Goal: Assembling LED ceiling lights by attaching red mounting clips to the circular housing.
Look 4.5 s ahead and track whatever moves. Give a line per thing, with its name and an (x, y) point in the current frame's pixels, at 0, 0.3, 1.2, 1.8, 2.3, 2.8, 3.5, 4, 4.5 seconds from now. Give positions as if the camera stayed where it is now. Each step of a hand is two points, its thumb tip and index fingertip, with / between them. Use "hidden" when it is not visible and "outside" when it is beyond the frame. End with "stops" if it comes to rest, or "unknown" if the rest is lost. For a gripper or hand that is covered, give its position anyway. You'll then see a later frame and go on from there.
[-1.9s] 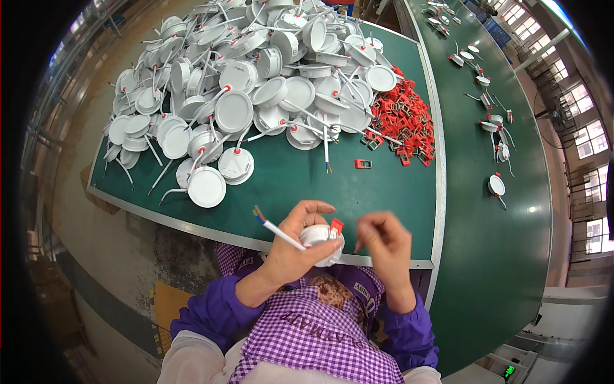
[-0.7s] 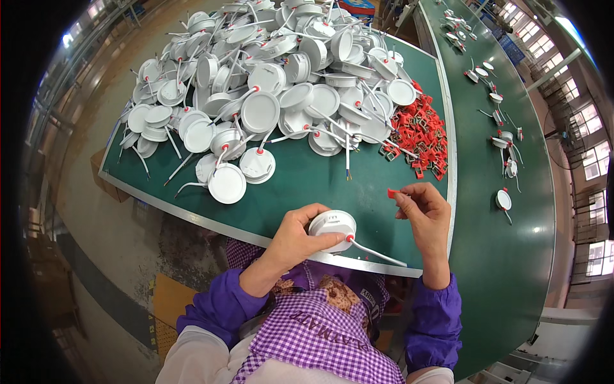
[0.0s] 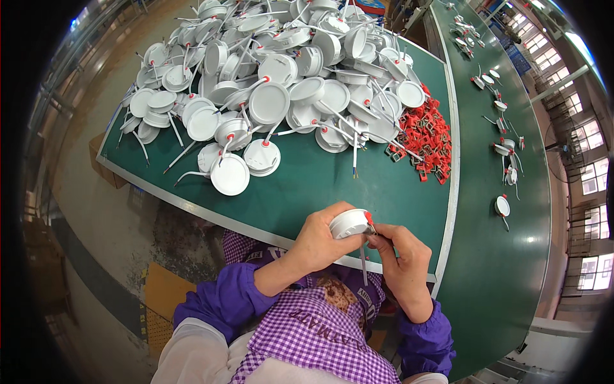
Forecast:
round white LED light with cable: (350, 224) (354, 226) (351, 235) (491, 178) (501, 142) stops
round white LED light with cable: (230, 175) (230, 175) (230, 175) (230, 175) (230, 175) (230, 175) (230, 175) (230, 175) (282, 213)
round white LED light with cable: (269, 103) (269, 103) (269, 103) (269, 103) (269, 103) (269, 103) (295, 115) (324, 147) (324, 147)
round white LED light with cable: hidden hidden hidden hidden hidden (380, 143) (384, 145) (397, 157) (397, 157)
round white LED light with cable: (277, 70) (277, 70) (277, 70) (277, 70) (277, 70) (277, 70) (292, 80) (309, 108) (309, 108)
bunch of red spring clips: (427, 156) (427, 156) (427, 156) (427, 156) (421, 154) (401, 175) (396, 208) (413, 199) (413, 199)
red spring clip: (369, 222) (373, 222) (378, 231) hidden hidden hidden hidden hidden hidden
left hand: (362, 237)/(361, 220) (363, 238)/(364, 220) (377, 251)/(366, 239) unknown
right hand: (374, 237)/(376, 228) (373, 238)/(377, 230) (379, 235)/(373, 228) (481, 173)/(481, 166) (409, 163)/(417, 152) (382, 173)/(393, 151) (380, 148)/(386, 146) (432, 206)/(443, 195) (389, 234)/(398, 230)

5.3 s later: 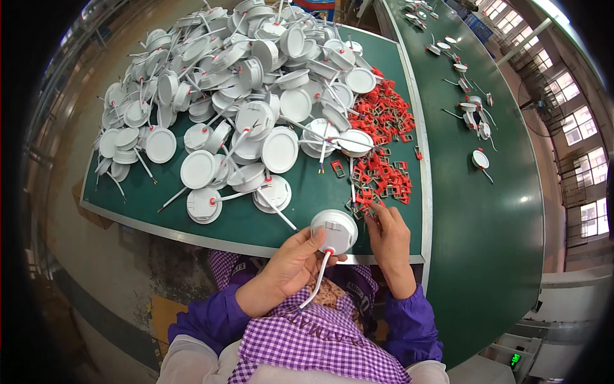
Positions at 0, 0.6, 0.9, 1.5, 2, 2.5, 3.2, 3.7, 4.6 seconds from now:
round white LED light with cable: (334, 231) (335, 229) (343, 227) (344, 225) (343, 228) (337, 243) (348, 235) (357, 237) (357, 231)
red spring clip: (370, 207) (376, 219) (369, 225) (372, 226) (362, 224) (355, 243) (346, 216) hidden hidden
red spring clip: hidden hidden hidden (384, 220) (384, 220) (384, 220) (381, 218) (389, 235) (370, 230)
left hand: (319, 227)/(335, 228) (342, 235)/(341, 222) (350, 235)/(346, 218) (354, 233)/(348, 222) (352, 236)/(345, 223) (347, 260)/(346, 238) (339, 216)/(344, 210) (340, 219)/(343, 221) (356, 245)/(353, 226)
right hand: (371, 220)/(375, 208) (380, 220)/(381, 214) (377, 223)/(378, 216) (374, 235)/(375, 227) (362, 239)/(363, 233) (349, 253)/(352, 235) (381, 220)/(390, 214) (385, 234)/(386, 228) (370, 245)/(373, 237)

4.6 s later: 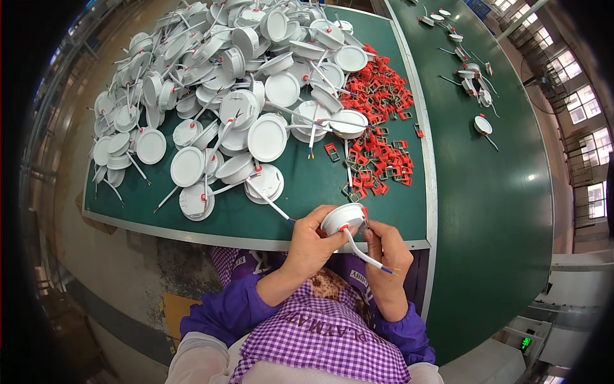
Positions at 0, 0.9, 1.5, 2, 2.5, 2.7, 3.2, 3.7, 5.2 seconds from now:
round white LED light with cable: (343, 219) (336, 243) (442, 204) (481, 141) stops
round white LED light with cable: (235, 168) (235, 168) (235, 168) (238, 165) (324, 225) (328, 224) (327, 220) (317, 237) (321, 240)
red spring clip: (366, 215) (360, 239) (459, 218) hidden hidden hidden hidden hidden hidden
red spring clip: hidden (358, 192) (358, 192) (357, 192) (361, 209) (347, 213) (345, 213) (337, 236) hidden
left hand: (352, 232)/(348, 212) (356, 264)/(351, 240) (290, 225)/(297, 188) (237, 180)/(236, 154) (319, 226)/(321, 210) (333, 229)/(328, 209) (331, 232)/(327, 212) (339, 255)/(332, 232) (323, 250)/(326, 220)
right hand: (367, 232)/(370, 222) (356, 246)/(359, 230) (458, 213)/(454, 215) (351, 205)/(357, 200) (371, 216)/(374, 210) (359, 226)/(361, 217) (351, 228)/(352, 222) (339, 246)/(338, 228) (378, 185)/(377, 179)

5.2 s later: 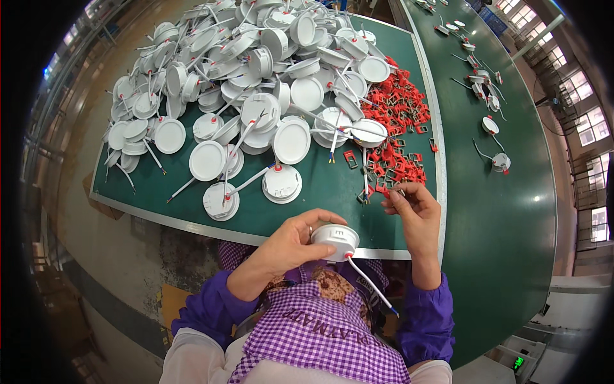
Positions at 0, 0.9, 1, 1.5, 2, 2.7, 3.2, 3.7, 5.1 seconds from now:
round white LED light with cable: (335, 242) (327, 228) (328, 229) (327, 231) (323, 234) (342, 243) (480, 142) stops
round white LED light with cable: (282, 183) (282, 183) (282, 183) (282, 183) (282, 183) (282, 183) (284, 183) (291, 204) (342, 225)
red spring clip: (390, 193) (354, 222) (354, 223) (355, 222) (351, 229) (363, 239) hidden hidden hidden
red spring clip: hidden hidden hidden hidden hidden hidden (388, 189) (388, 186) (366, 215)
left hand: (336, 251)/(342, 223) (346, 236)/(344, 220) (346, 238)/(345, 219) (343, 239)/(346, 217) (346, 252)/(340, 229) (357, 258)/(351, 231) (300, 204)/(276, 166) (302, 214)/(286, 185) (354, 238)/(348, 218)
right hand: (394, 193)/(393, 187) (359, 237)/(361, 229) (360, 237)/(361, 230) (358, 239)/(362, 233) (346, 244)/(349, 227) (369, 231)/(367, 235) (424, 194)/(425, 183) (386, 198)/(392, 182) (366, 231)/(371, 225)

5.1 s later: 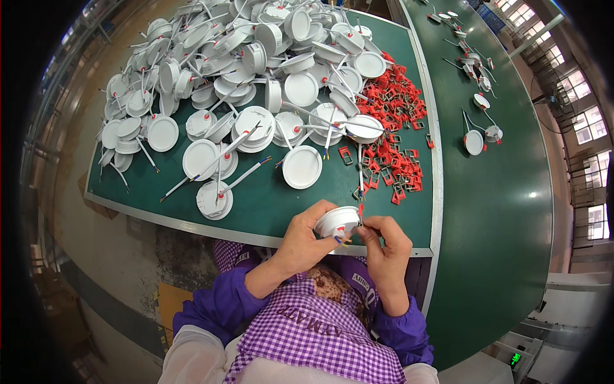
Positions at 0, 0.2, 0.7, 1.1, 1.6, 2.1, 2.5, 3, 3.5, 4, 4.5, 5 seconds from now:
round white LED light with cable: (337, 223) (334, 230) (334, 238) (333, 243) (321, 233) (329, 221) (329, 223) (323, 237) (344, 246) (476, 151) stops
round white LED light with cable: (302, 167) (302, 167) (302, 167) (302, 167) (302, 167) (302, 167) (302, 167) (302, 167) (302, 167) (307, 164) (281, 179) (318, 211)
round white LED light with cable: hidden hidden hidden hidden hidden hidden hidden hidden hidden hidden (293, 165) (315, 186)
red spring clip: (361, 212) (356, 227) (350, 231) (347, 236) hidden hidden hidden hidden hidden hidden hidden hidden
red spring clip: hidden hidden hidden (397, 182) (383, 189) (350, 211) (353, 212) (350, 228) (353, 236) hidden hidden hidden
red spring clip: hidden hidden hidden hidden hidden (403, 196) (403, 196) (403, 196) (403, 196) (403, 196) (389, 201) (393, 203)
left hand: (348, 236)/(343, 215) (348, 247)/(344, 222) (347, 248)/(342, 227) (327, 255)/(332, 225) (325, 235)/(324, 214) (343, 233)/(336, 218) (346, 236)/(339, 217) (347, 252)/(341, 229) (351, 256)/(349, 235) (304, 187)/(314, 152) (274, 201)/(273, 153) (303, 197)/(325, 202)
right hand: (361, 228)/(366, 222) (351, 238)/(354, 233) (395, 203)/(399, 202) (397, 189)/(400, 183) (387, 195)/(388, 193) (361, 224)/(362, 217) (361, 230)/(360, 220) (350, 237)/(352, 221) (358, 231)/(356, 238) (432, 204)/(429, 201) (386, 207)/(393, 206) (391, 211)/(397, 209)

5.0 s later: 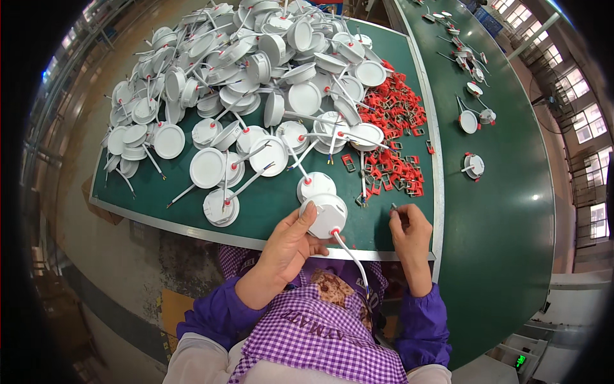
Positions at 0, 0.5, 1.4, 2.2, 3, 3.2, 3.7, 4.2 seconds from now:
round white LED light with cable: (324, 216) (343, 225) (341, 221) (337, 240) (332, 232) (338, 241) (340, 237) (347, 238)
red spring clip: (395, 208) (373, 222) (362, 216) (357, 231) (333, 207) hidden hidden hidden
red spring clip: (362, 200) (362, 200) (362, 200) (362, 200) (362, 200) (364, 202) (377, 225) (386, 229)
left hand: (309, 203)/(330, 208) (341, 221)/(346, 218) (352, 230)/(352, 215) (356, 251)/(350, 234) (318, 221)/(326, 205) (330, 238)/(330, 209) (345, 245)/(338, 220) (353, 240)/(350, 225)
right hand: (394, 216)/(400, 214) (374, 225)/(372, 215) (369, 229)/(369, 223) (359, 238)/(357, 224) (380, 208)/(379, 201) (369, 210)/(369, 202) (376, 230)/(383, 229) (388, 231)/(391, 229)

